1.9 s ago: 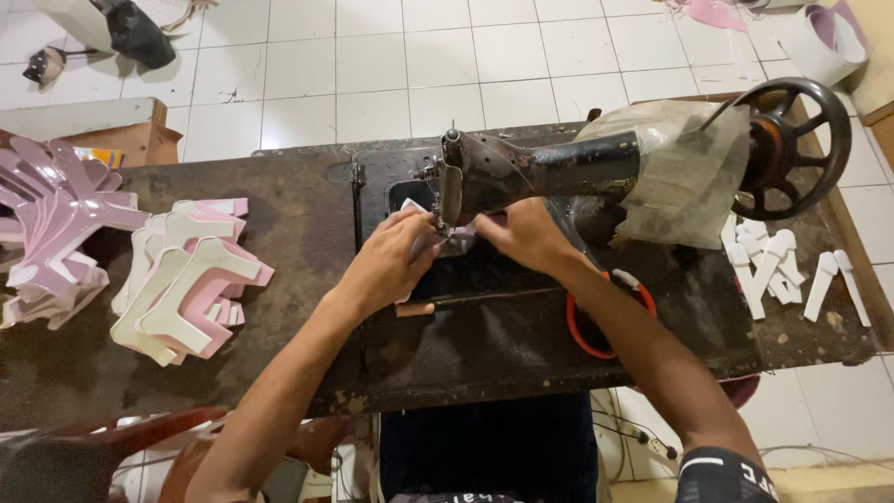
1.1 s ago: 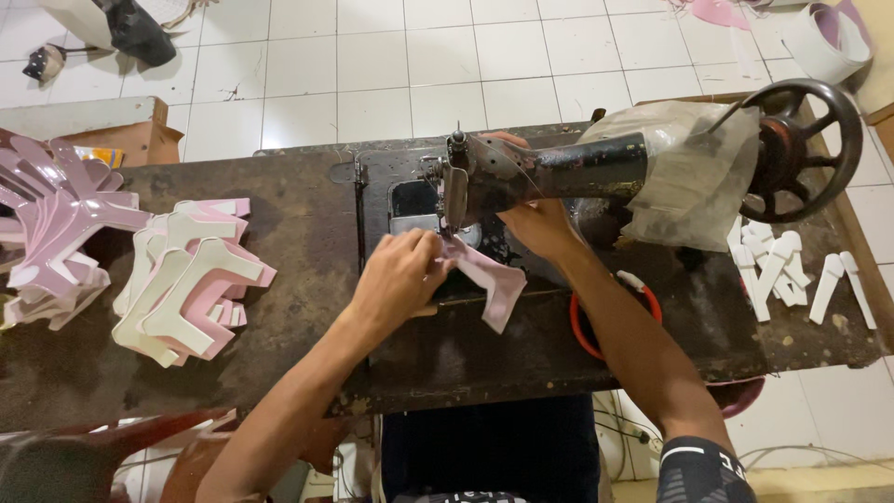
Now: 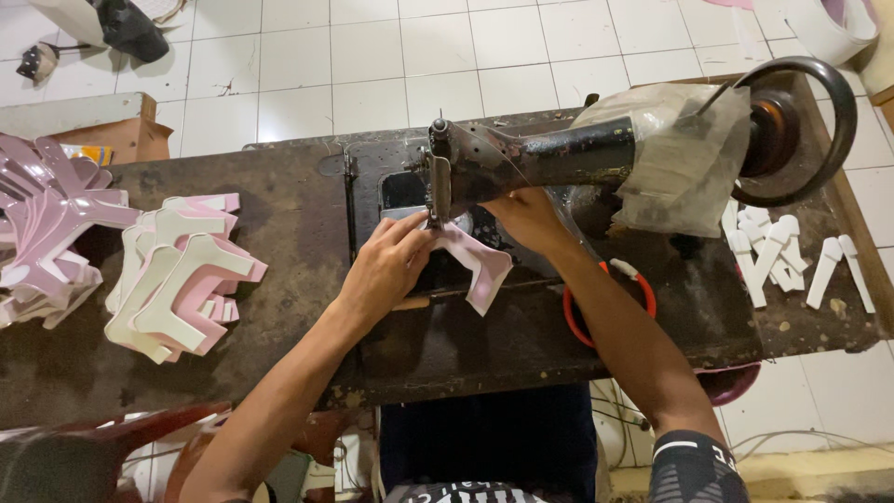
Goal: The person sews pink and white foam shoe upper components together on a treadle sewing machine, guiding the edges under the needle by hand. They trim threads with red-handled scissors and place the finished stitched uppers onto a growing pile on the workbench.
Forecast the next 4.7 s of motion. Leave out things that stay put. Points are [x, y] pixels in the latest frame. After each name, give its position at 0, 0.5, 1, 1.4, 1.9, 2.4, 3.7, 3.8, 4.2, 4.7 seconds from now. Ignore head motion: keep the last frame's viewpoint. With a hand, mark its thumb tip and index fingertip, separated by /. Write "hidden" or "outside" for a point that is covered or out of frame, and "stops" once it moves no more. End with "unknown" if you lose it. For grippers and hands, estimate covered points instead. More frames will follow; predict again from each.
pink and white shoe upper: [458, 247] [460, 243] [458, 243] [437, 235] [447, 236] [451, 232] [422, 217] [425, 218] [428, 217] [419, 190]
left hand: [427, 248]/[430, 236] [430, 246]/[429, 238] [431, 242]/[426, 238] [449, 262]/[447, 250] [427, 232]/[423, 222] [425, 230]/[421, 226] [438, 249]/[423, 215] [435, 251]/[425, 214] [436, 261]/[424, 213] [436, 259]/[426, 209]
right hand: [477, 195]/[474, 188] [475, 194]/[470, 188] [473, 193]/[468, 185] [483, 193]/[480, 188] [481, 198]/[477, 193] [479, 200]/[477, 196] [480, 200]/[482, 197] [475, 217]/[477, 213] [467, 252]/[455, 240] [468, 251]/[455, 240]

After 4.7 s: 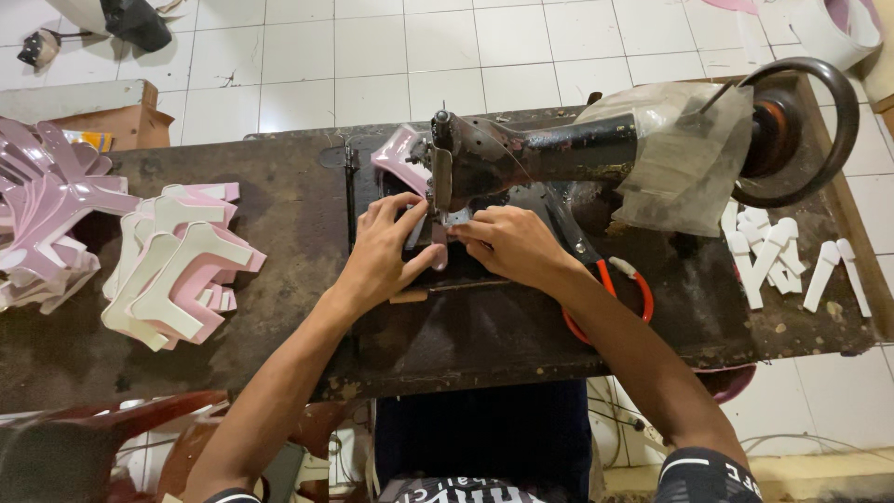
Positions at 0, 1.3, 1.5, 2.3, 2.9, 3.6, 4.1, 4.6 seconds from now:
pink and white shoe upper: [419, 182] [403, 157] [398, 161] [345, 271] [451, 315] [461, 292] [458, 262] [454, 250]
left hand: [435, 252]/[426, 201] [431, 227]/[430, 204] [431, 230]/[428, 207] [429, 250]/[419, 219] [441, 266]/[435, 240] [438, 277]/[438, 240] [440, 256]/[424, 210] [435, 239]/[418, 203]
right hand: [467, 245]/[454, 233] [481, 185]/[471, 180] [486, 183]/[472, 183] [486, 190]/[474, 187] [482, 194]/[474, 188] [472, 245]/[454, 233] [472, 245]/[453, 231] [474, 238]/[469, 227]

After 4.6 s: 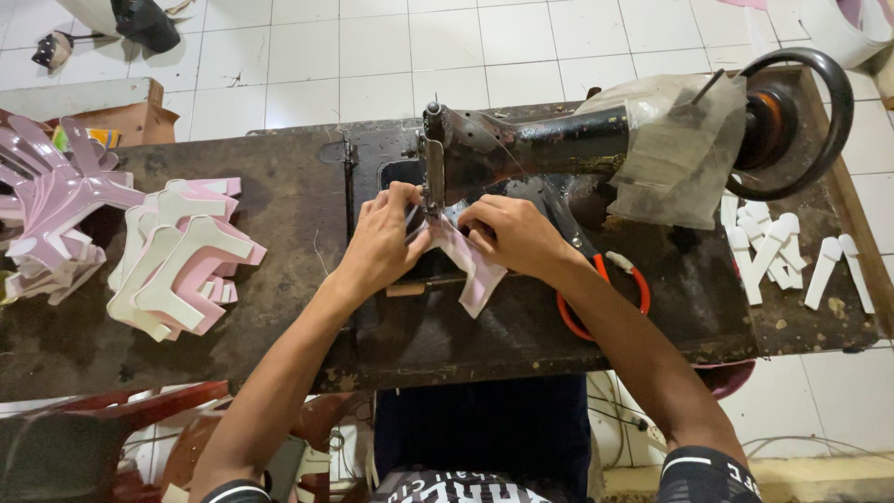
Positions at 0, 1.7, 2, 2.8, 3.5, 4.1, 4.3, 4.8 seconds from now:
pink and white shoe upper: [450, 243] [423, 262] [418, 296] [357, 210] [355, 217] [356, 215] [356, 215] [364, 212]
left hand: [432, 232]/[414, 196] [412, 275]/[392, 291] [402, 309]/[388, 323] [435, 244]/[424, 232] [424, 255]/[415, 240] [423, 249]/[417, 236] [424, 249]/[417, 235] [428, 265]/[419, 247]
right hand: [470, 231]/[465, 221] [622, 212]/[609, 193] [796, 70]/[830, 91] unknown

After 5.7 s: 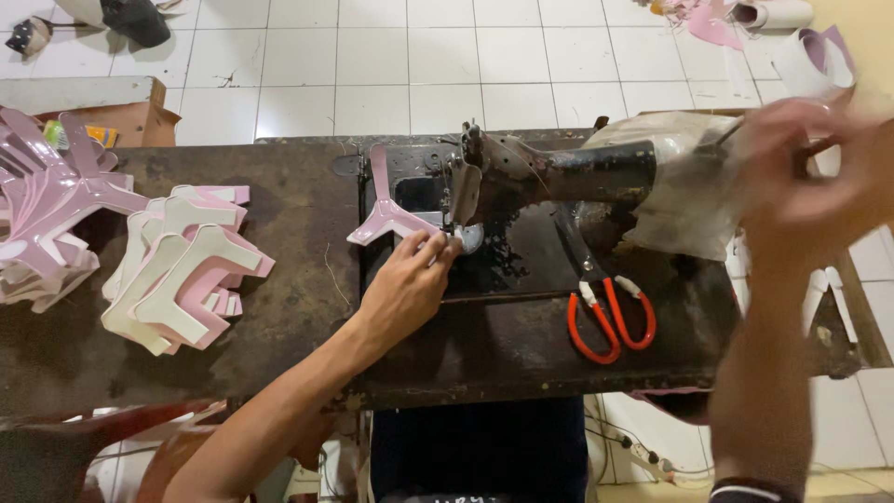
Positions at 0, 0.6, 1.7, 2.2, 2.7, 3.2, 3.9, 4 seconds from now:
pink and white shoe upper: [391, 218] [399, 207] [377, 238] [443, 255] [448, 287] [477, 226] [442, 219] [441, 220]
left hand: [443, 272]/[455, 238] [433, 290]/[448, 244] [460, 276]/[444, 250] [452, 257]/[445, 242] [441, 262]/[429, 236] [455, 281]/[434, 252] [439, 247]/[438, 219] [439, 250]/[437, 220]
right hand: [720, 150]/[740, 134] [822, 182]/[855, 171] [501, 214]/[494, 213] [497, 206]/[487, 206] [490, 215]/[486, 216] [492, 211]/[488, 209] stops

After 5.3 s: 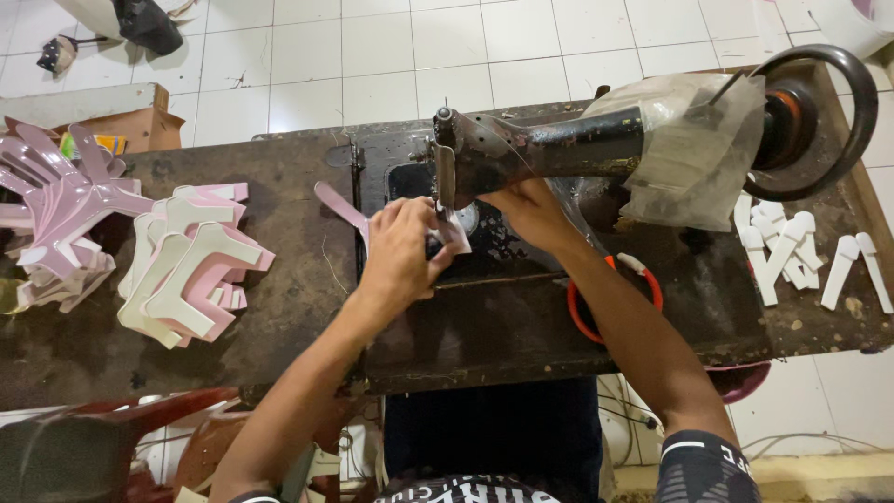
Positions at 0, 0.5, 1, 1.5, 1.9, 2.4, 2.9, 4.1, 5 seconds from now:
pink and white shoe upper: [384, 228] [384, 181] [377, 176] [387, 166] stops
pink and white shoe upper: [187, 263] [187, 263] [187, 263] [175, 260] [349, 322] [442, 323] [396, 310] [465, 292] [484, 281]
left hand: [452, 250]/[434, 216] [436, 230]/[428, 199] [431, 229]/[422, 180] [190, 251]/[166, 212] [331, 338]/[308, 299] [386, 323]/[402, 304] [367, 344]/[300, 336] [442, 307]/[444, 286] [442, 290]/[444, 274]
right hand: [482, 195]/[475, 178] [587, 202]/[579, 186] [817, 79]/[829, 70] [454, 297]/[460, 271] [329, 334]/[332, 291] [417, 280]/[407, 289] [445, 301]/[435, 268] [482, 304]/[474, 292] [477, 234]/[478, 219]

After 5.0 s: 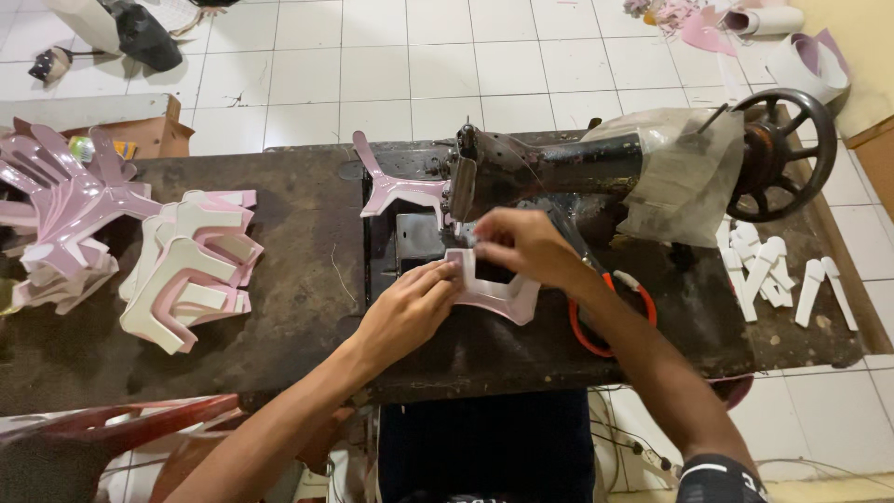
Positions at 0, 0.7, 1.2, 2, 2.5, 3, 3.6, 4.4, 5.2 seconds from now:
pink and white shoe upper: [391, 189] [391, 189] [391, 189] [400, 156] [395, 145] [148, 139] [60, 188] [105, 201] [105, 201]
pink and white shoe upper: [489, 293] [488, 270] [487, 263] [479, 251] [479, 251] [479, 251] [479, 251] [497, 228] [497, 227]
red-handled scissors: [603, 279] [603, 279] [603, 279] [544, 256] [533, 253] [575, 256] [593, 251] [627, 280] [627, 280]
left hand: [451, 300]/[453, 284] [451, 271]/[450, 261] [451, 268]/[448, 254] [445, 181]/[440, 152] [444, 179]/[445, 152] [254, 173]/[238, 162] [4, 210]/[41, 180] [460, 252]/[469, 218] [483, 246]/[482, 226]
right hand: [482, 249]/[484, 234] [492, 190]/[493, 162] [551, 256]/[560, 222] [526, 282]/[559, 261] [517, 278]/[549, 266] [576, 275]/[592, 242] [597, 274]/[616, 244] [498, 256]/[494, 223] [500, 235]/[494, 230]

